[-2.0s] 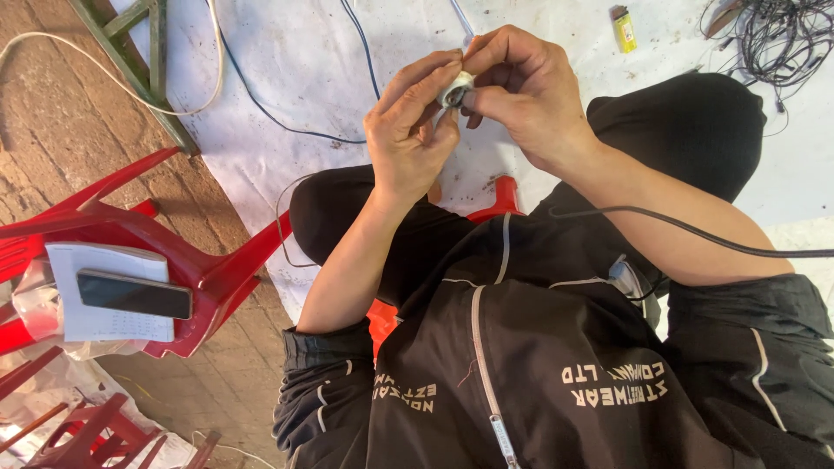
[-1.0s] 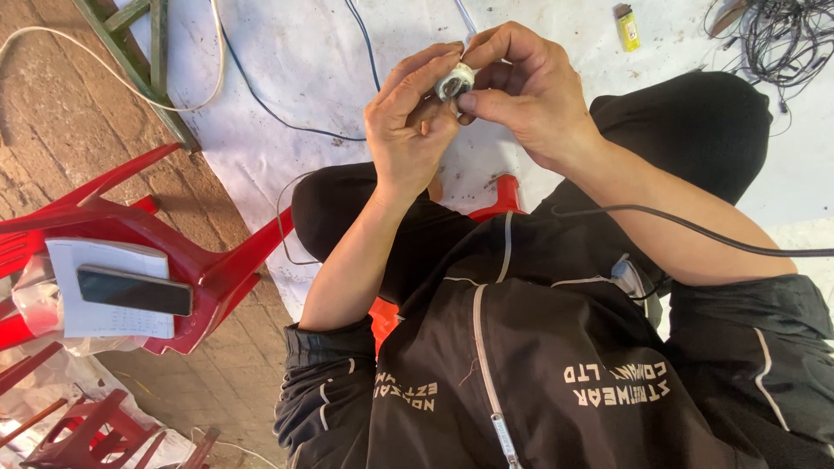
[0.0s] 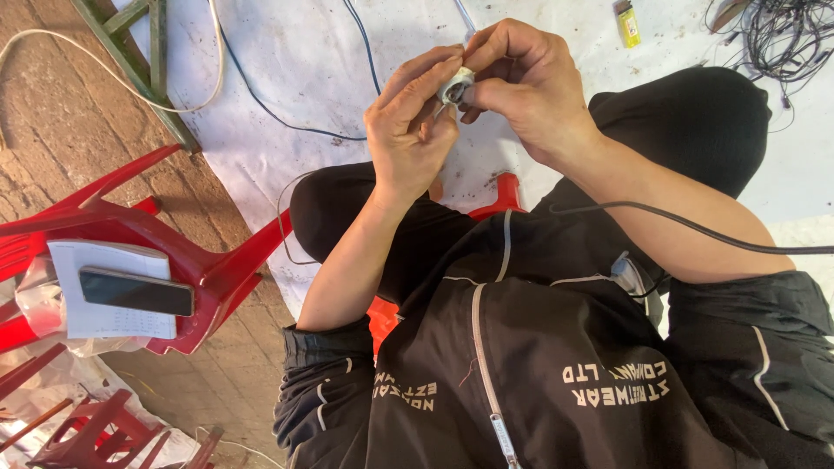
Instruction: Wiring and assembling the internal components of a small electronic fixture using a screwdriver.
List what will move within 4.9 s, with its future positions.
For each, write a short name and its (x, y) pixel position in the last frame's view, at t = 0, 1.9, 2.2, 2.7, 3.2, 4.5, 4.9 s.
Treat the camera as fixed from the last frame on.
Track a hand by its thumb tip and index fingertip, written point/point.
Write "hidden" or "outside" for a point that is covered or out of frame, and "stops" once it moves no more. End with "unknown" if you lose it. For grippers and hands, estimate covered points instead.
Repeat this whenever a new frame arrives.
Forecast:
white and metal lamp socket: (456, 87) (367, 105) (379, 99) (393, 72) (433, 101) (509, 175) (525, 180)
left hand: (452, 112)/(457, 64) (360, 125)/(354, 76) (374, 122)/(367, 73) (392, 102)/(380, 47) (426, 121)/(434, 69) (496, 174)/(499, 118) (520, 197)/(511, 172)
right hand: (469, 97)/(475, 78) (481, 17)/(483, 12) (477, 36)/(474, 35) outside (450, 126)/(439, 107) (523, 189)/(508, 182) (542, 176)/(532, 166)

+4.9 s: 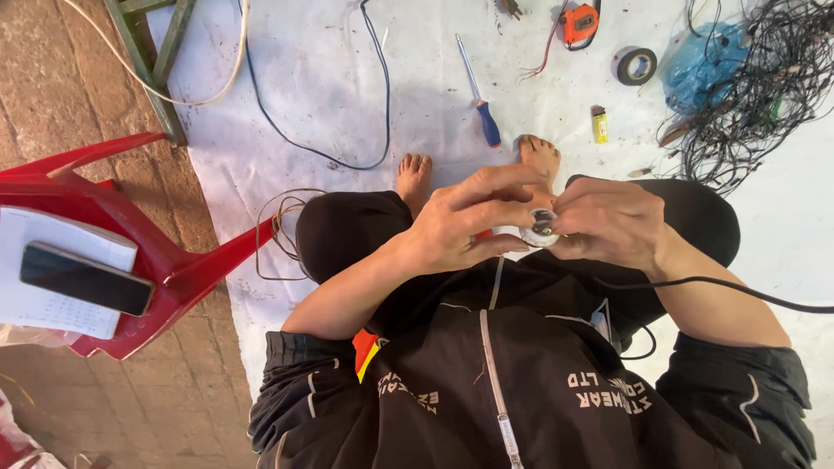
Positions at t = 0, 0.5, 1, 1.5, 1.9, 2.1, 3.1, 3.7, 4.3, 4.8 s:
white and metal lamp socket: (541, 228) (534, 236) (522, 197) (518, 177) (519, 200) (519, 198) (494, 143) (435, 115) (420, 103) (415, 103)
left hand: (536, 242)/(537, 218) (531, 251)/(528, 232) (519, 213)/(515, 186) (517, 193)/(515, 164) (516, 215)/(513, 188) (515, 213)/(520, 181) (484, 155)/(488, 120) (422, 132)/(427, 97) (410, 114)/(414, 91) (405, 113)/(408, 88)
right hand: (550, 229)/(548, 218) (547, 243)/(548, 228) (525, 221)/(531, 187) (519, 199)/(530, 163) (519, 215)/(526, 184) (520, 214)/(525, 182) (520, 161)/(516, 120) (493, 87)/(491, 82) (457, 104)/(457, 102) (454, 84)/(455, 82)

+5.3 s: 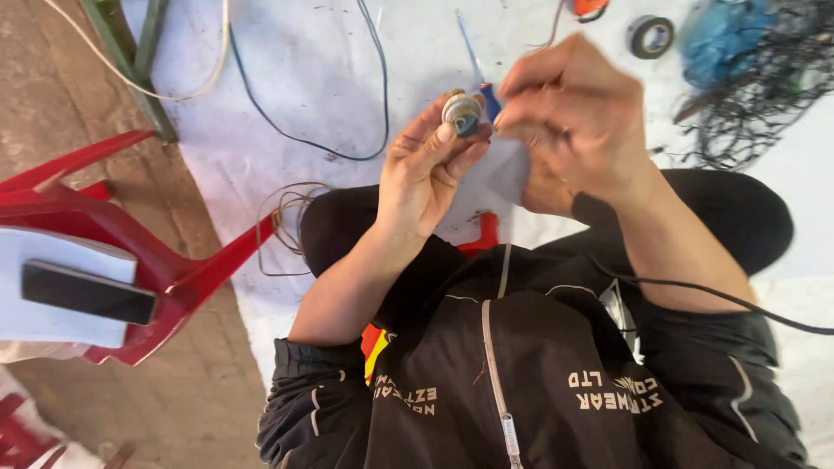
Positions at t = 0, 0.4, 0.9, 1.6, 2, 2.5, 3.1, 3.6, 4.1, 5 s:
white and metal lamp socket: (463, 115) (491, 144) (485, 145) (475, 143) (478, 133) (479, 136) (465, 134) stops
blue and orange screwdriver: (483, 82) (483, 82) (483, 82) (483, 82) (484, 94) (614, 36) (578, 230) (537, 245) (520, 256) (519, 262)
left hand: (445, 129)/(455, 97) (471, 153)/(485, 127) (474, 154)/(491, 135) (462, 152)/(480, 136) (465, 138)/(477, 121) (466, 145)/(480, 123) (451, 148)/(461, 122) stops
right hand: (493, 115)/(502, 119) (499, 154)/(505, 159) (494, 143)/(496, 149) (506, 120)/(519, 91) (503, 117)/(505, 91) (682, 53)/(684, 46) (671, 309)/(764, 283) (615, 315)/(687, 310) (593, 324)/(642, 335) (595, 328)/(645, 346)

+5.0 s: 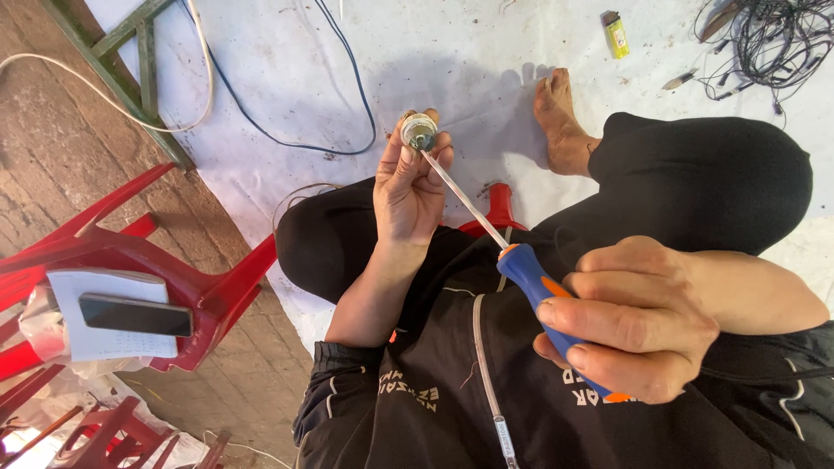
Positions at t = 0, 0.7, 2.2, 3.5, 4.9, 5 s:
right hand: (541, 335)/(583, 356) (553, 340)/(603, 358) (561, 336)/(626, 335) (549, 335)/(610, 339) (546, 343)/(612, 341) (547, 343)/(614, 342)

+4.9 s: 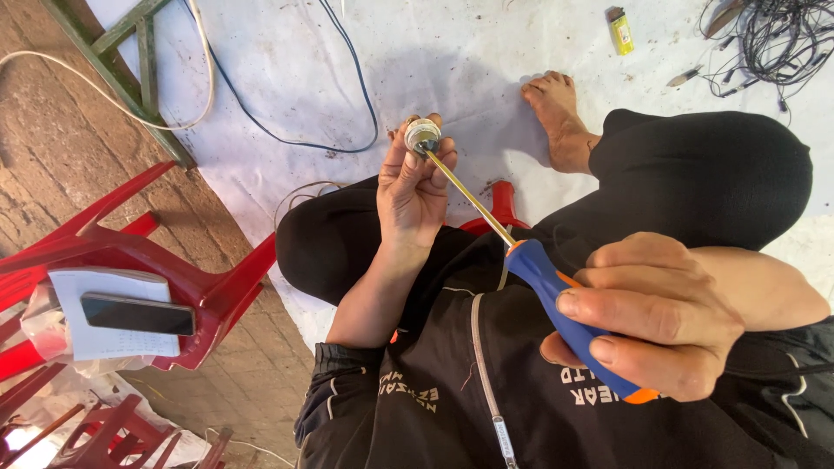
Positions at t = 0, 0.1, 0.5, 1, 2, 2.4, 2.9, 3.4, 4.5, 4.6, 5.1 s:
blue and orange screwdriver: (513, 245) (514, 245) (523, 249) (512, 238) (514, 240) (507, 235) (500, 199) (493, 204) (503, 213) stops
left hand: (411, 156)/(413, 120) (410, 156)/(413, 119) (409, 155)/(412, 119) (411, 155)/(414, 118) (407, 154)/(411, 121) (405, 153)/(411, 118) (402, 146)/(408, 118) stops
right hand: (546, 346)/(612, 345) (547, 345)/(614, 346) (558, 352)/(634, 354) (550, 338)/(613, 334) (553, 340)/(619, 337) (546, 331)/(604, 331) (546, 293)/(591, 268) (538, 290)/(566, 285) (557, 286)/(568, 297) (556, 286)/(570, 297) (550, 294)/(572, 302)

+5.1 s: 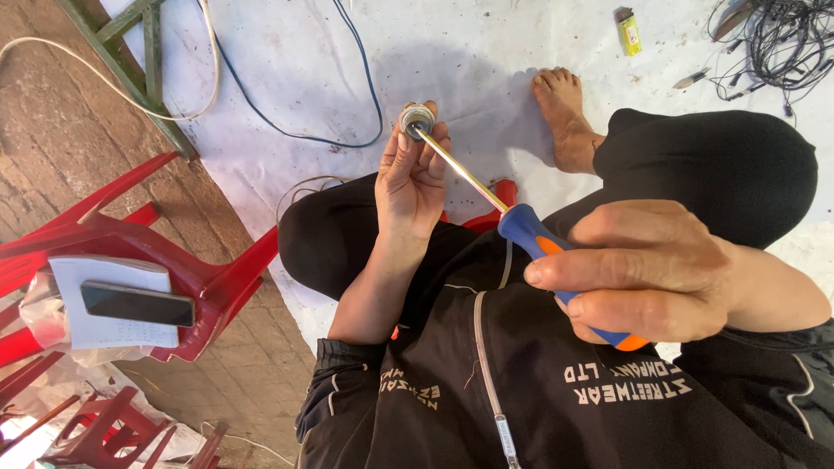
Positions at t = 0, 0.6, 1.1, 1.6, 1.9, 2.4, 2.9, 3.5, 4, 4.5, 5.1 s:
blue and orange screwdriver: (506, 212) (512, 225) (521, 222) (516, 217) (519, 217) (509, 210) (509, 208) (508, 212) (505, 216) (501, 224) (493, 236)
right hand: (556, 291)/(579, 300) (556, 312)/(588, 315) (565, 318)/(624, 316) (558, 312)/(611, 309) (562, 314)/(615, 309) (552, 303)/(598, 299) (549, 299)/(598, 295) (550, 305)/(597, 301) (542, 303)/(582, 307) (537, 310)/(568, 319) (508, 338)/(548, 357)

